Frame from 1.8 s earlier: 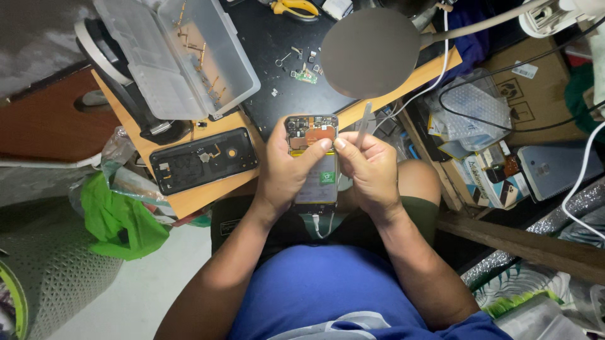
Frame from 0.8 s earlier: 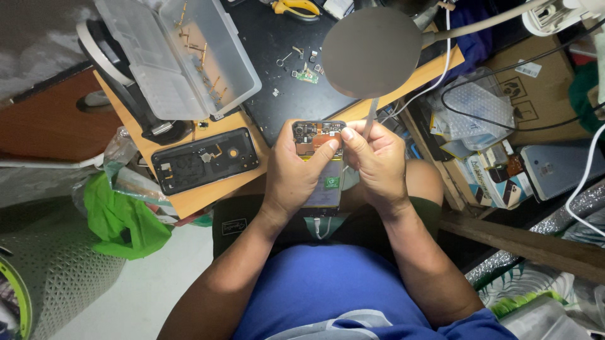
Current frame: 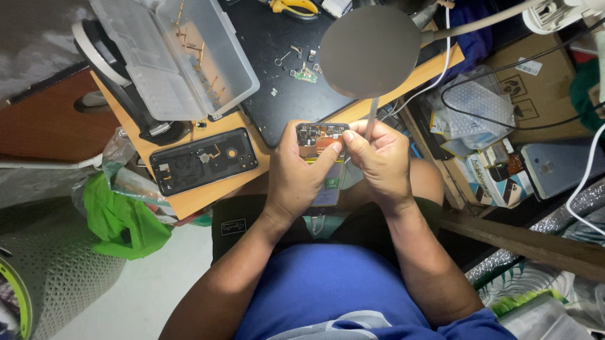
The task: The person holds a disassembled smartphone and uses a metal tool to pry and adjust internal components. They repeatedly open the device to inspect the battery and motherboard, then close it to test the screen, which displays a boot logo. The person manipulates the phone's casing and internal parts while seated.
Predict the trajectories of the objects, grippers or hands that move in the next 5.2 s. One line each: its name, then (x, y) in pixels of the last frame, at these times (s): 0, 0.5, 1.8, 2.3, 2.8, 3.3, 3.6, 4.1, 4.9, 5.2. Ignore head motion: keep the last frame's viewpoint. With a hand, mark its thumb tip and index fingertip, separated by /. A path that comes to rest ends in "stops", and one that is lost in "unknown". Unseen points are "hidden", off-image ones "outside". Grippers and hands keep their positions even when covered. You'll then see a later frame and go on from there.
opened smartphone with exposed battery: (322, 165) (311, 160) (312, 140) (306, 137) (296, 133) (297, 131) (296, 131) (294, 131) (290, 140) (284, 146)
metal tweezers: (370, 127) hidden (358, 157) (376, 162) (398, 169) (392, 179) (390, 186) (382, 202) (371, 222) (367, 225)
left hand: (338, 144)/(322, 134) (317, 130)/(309, 118) (341, 159)/(293, 112) (328, 153)/(298, 110) (320, 146)/(286, 106) (321, 145)/(287, 105) (321, 144)/(286, 106) (321, 145)/(284, 107) (283, 136)/(293, 99) (261, 127)/(303, 93)
right hand: (349, 134)/(343, 130) (341, 163)/(331, 160) (342, 170)/(335, 159) (366, 154)/(347, 157) (370, 171)/(379, 163) (358, 175)/(370, 168) (356, 178)/(368, 172) (345, 181)/(355, 177) (326, 204)/(335, 199) (327, 213)/(334, 207)

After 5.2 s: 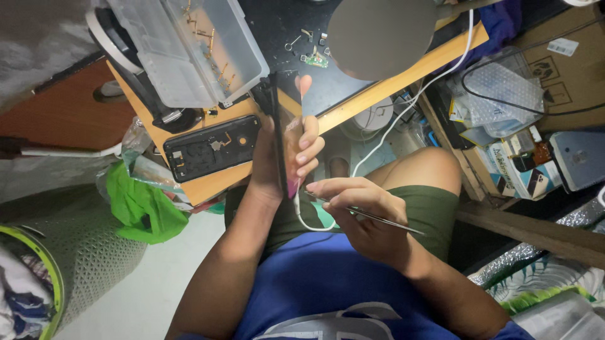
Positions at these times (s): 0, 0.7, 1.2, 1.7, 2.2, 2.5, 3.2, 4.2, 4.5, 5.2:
opened smartphone with exposed battery: (285, 135) (294, 134) (320, 133) (323, 132) (290, 136) (276, 131) (289, 118) (270, 115) (264, 115) (292, 126)
metal tweezers: (369, 216) (372, 188) (372, 151) (370, 153) (364, 162) (359, 170) hidden hidden hidden hidden
white charging cable: (410, 105) (410, 105) (410, 105) (410, 105) (410, 105) (410, 105) (416, 97) (424, 84) stops
left hand: (260, 115)/(306, 80) (277, 116)/(303, 82) (336, 135)/(316, 88) (337, 139)/(292, 86) (295, 126)/(270, 77) (250, 113)/(265, 75) (252, 104)/(286, 74) (223, 85)/(269, 60) (221, 92)/(267, 63) (308, 114)/(275, 67)
right hand: (328, 203)/(334, 197) (345, 184)/(343, 178) (358, 155)/(345, 148) (340, 163)/(339, 150) (326, 181)/(325, 163) (343, 173)/(338, 174) (323, 179)/(325, 178) (503, 185)/(514, 174) outside (547, 186)/(549, 165)

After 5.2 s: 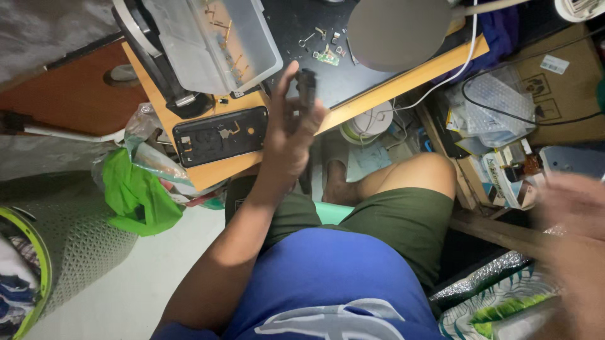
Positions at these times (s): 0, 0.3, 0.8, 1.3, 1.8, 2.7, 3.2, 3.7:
opened smartphone with exposed battery: (306, 118) (333, 142) (318, 151) (305, 161) (246, 144) (241, 139) (224, 134) (258, 123)
left hand: (324, 107)/(294, 60) (360, 146)/(312, 84) (315, 144)/(307, 123) (302, 159)/(297, 128) (250, 179)/(236, 122) (236, 165)/(239, 118) (212, 164)/(202, 120) (239, 153)/(242, 107)
right hand: (549, 193)/(553, 172) (341, 173)/(350, 123) (330, 153)/(334, 131) (325, 155)/(335, 128) (275, 142)/(276, 125) (366, 166)/(366, 152) (517, 181)/(519, 170) unknown

